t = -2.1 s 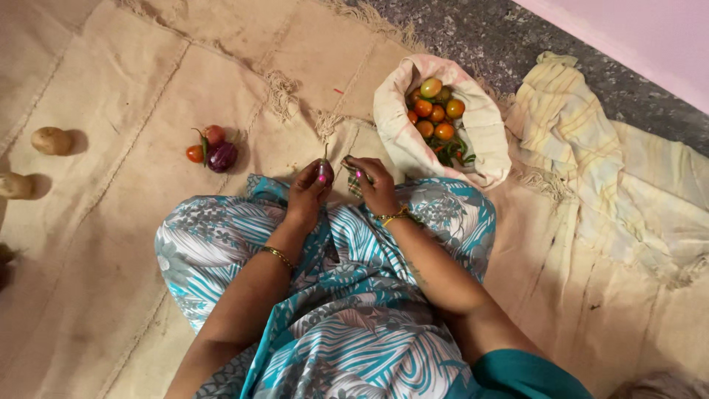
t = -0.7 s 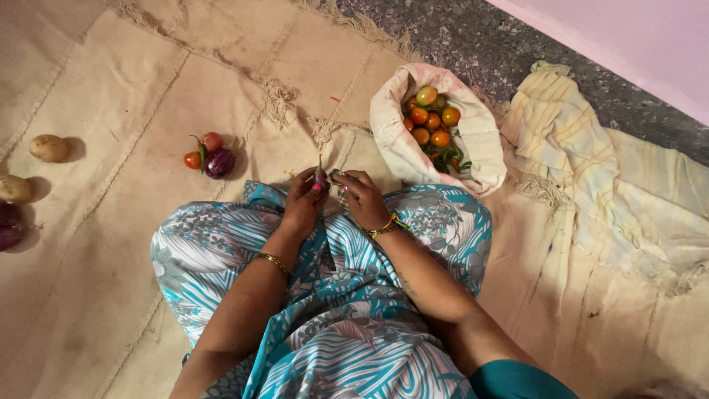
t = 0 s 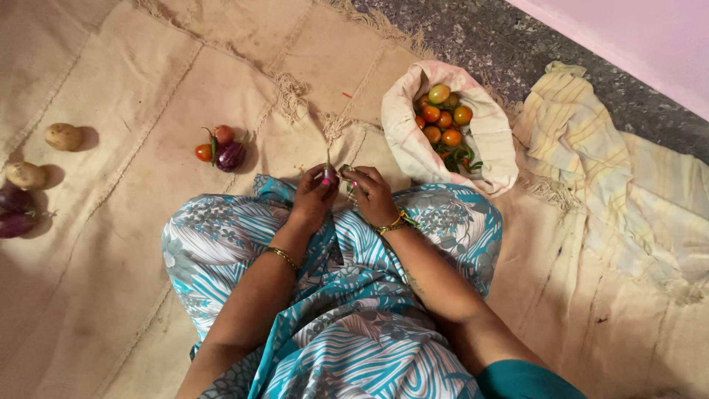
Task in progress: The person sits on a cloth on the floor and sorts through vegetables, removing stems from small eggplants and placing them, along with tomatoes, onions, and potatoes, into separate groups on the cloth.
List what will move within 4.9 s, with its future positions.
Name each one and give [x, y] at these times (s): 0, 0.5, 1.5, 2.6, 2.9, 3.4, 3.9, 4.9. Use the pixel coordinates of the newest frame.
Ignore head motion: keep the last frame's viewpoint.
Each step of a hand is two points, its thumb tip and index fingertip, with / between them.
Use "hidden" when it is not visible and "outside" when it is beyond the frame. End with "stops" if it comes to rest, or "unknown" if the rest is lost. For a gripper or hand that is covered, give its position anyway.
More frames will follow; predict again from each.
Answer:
right hand: [356, 184]/[346, 171] [350, 194]/[337, 183] [359, 185]/[350, 173] [347, 197]/[338, 185] [351, 191]/[341, 181] [347, 196]/[337, 185] [358, 187]/[350, 176] [349, 197]/[341, 189]

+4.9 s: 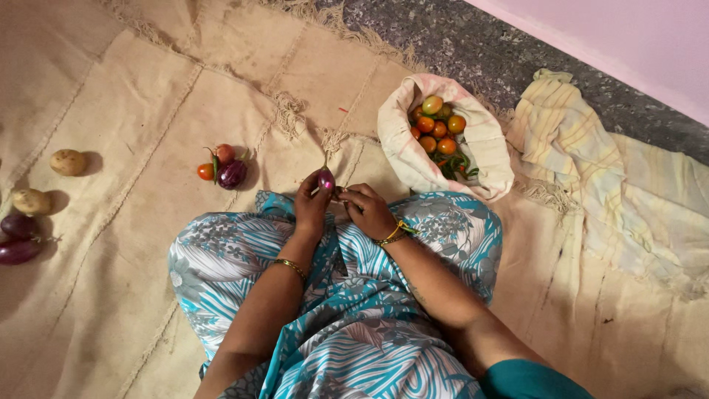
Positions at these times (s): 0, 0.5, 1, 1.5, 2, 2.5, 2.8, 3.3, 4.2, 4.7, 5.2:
small purple eggplant: [326, 181] [335, 185] [347, 192] [342, 191] [338, 187] [344, 192] [337, 192] [336, 185] [338, 189] [244, 129] hidden
small checkered rag: [339, 195] [351, 191] [362, 189] [354, 191] [353, 192] [371, 179] [353, 188] stops
left hand: [328, 184]/[325, 172] [341, 193]/[334, 175] [353, 205]/[346, 180] [348, 202]/[340, 179] [346, 199]/[335, 176] [352, 205]/[343, 182] [350, 203]/[342, 182] [345, 197]/[333, 176] [344, 198]/[337, 178] [258, 123]/[256, 127] [188, 167]/[189, 158]
right hand: [348, 203]/[341, 196] [360, 194]/[350, 183] [369, 185]/[363, 172] [359, 194]/[352, 183] [362, 197]/[352, 186] [376, 180]/[372, 167] [358, 201]/[347, 190] [363, 190]/[353, 179] [359, 192]/[348, 180] [367, 184]/[360, 172] [362, 186]/[355, 174]

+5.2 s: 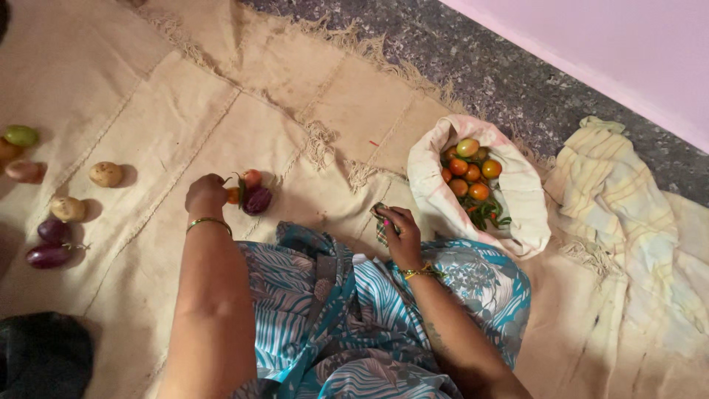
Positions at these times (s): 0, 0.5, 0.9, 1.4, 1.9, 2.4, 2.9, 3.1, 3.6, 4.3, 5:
small purple eggplant: hidden hidden hidden hidden hidden [280, 152] [283, 152] [283, 152] [283, 152] [295, 143] [308, 141]
large round striped eggplant: [257, 199] [269, 185] [279, 172] [293, 156] [313, 151] [307, 144] [307, 144] [307, 144] [307, 144] [309, 140] [327, 141]
red-orange tomato: [233, 195] [233, 195] [233, 195] [233, 195] [233, 195] [233, 195] [233, 191] [233, 189] [271, 185] [274, 187] [278, 189]
left hand: [219, 189]/[220, 180] [265, 194]/[255, 182] [265, 195]/[251, 182] [288, 158]/[276, 168] [312, 158]/[297, 158] [283, 154]/[274, 146] [246, 165]/[238, 142] [236, 193]/[225, 176] [270, 199]/[265, 188] [313, 147]/[287, 129] [336, 152]/[312, 131]

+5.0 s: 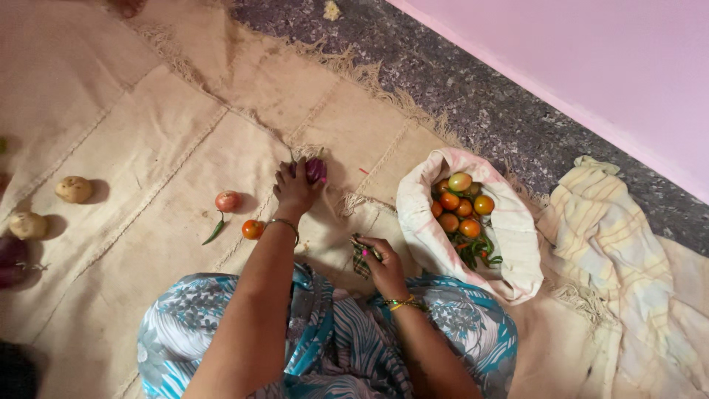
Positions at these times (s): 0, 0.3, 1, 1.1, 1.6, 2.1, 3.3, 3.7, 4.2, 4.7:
small pink onion: [227, 202] [227, 202] [245, 186] [239, 186] [243, 181] [243, 181] [243, 181] [252, 174] [265, 173] [273, 171]
green chili: [215, 232] hidden hidden hidden hidden hidden hidden hidden hidden [274, 194]
left hand: [324, 182]/[301, 158] [275, 178]/[259, 158] [257, 198]/[240, 171] [246, 198]/[223, 170] [223, 212]/[215, 214] [266, 228]/[248, 222] [265, 192]/[231, 191] [253, 178]/[242, 175] [258, 172]/[249, 166] [269, 192]/[276, 183]

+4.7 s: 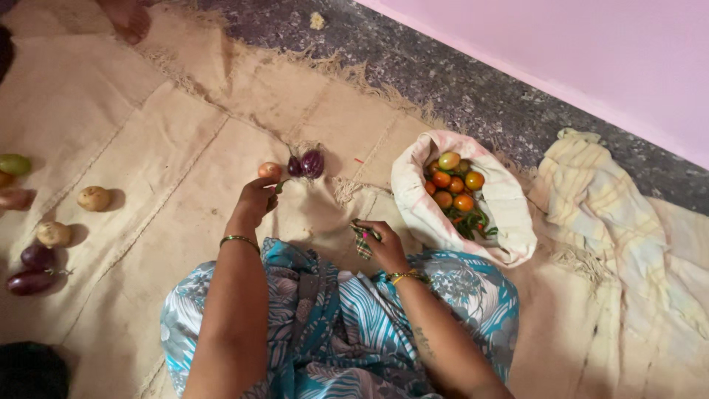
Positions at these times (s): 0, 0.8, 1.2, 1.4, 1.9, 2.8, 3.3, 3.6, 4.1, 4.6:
green chili: [276, 190] [269, 202] [264, 208] [261, 213] stops
small checkered rag: [362, 241] [379, 226] [473, 210] hidden hidden [376, 236] [378, 223] [369, 219] [365, 221] [373, 218]
yellow-orange tomato: [463, 203] [463, 203] [463, 203] [463, 203] [461, 194] [348, 234] [349, 213] [356, 201] stops
left hand: [272, 189]/[277, 180] [268, 207]/[272, 204] [283, 205]/[281, 191] [315, 206]/[320, 190] [343, 223]/[348, 210] [344, 215]/[349, 212] [350, 217]/[346, 202] [361, 218]/[355, 194] [352, 213]/[345, 203] [351, 209]/[352, 196]
right hand: [364, 235]/[360, 225] [382, 224]/[379, 212] [475, 201]/[475, 192] [464, 194]/[467, 192] [453, 195]/[465, 183] [374, 221]/[372, 213] [377, 225]/[376, 210] [375, 218]/[373, 203] [367, 220]/[365, 203] [372, 219]/[375, 199]

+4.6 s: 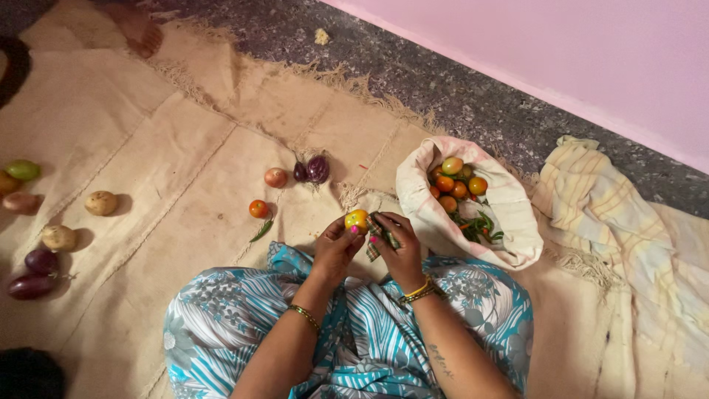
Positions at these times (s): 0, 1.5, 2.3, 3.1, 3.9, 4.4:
small checkered rag: [376, 236] [370, 239] [351, 242] [367, 236] [378, 230] [362, 237]
yellow-orange tomato: [357, 221] [358, 227] [339, 218] [360, 228] stops
left hand: [354, 228]/[354, 215] [342, 223]/[357, 230] [325, 222]/[340, 220] [362, 241]/[352, 213] stops
right hand: [375, 238]/[377, 217] [375, 238]/[371, 219] [361, 251]/[352, 236] [378, 242]/[366, 232] [385, 232]/[375, 217] [378, 244]/[363, 233]

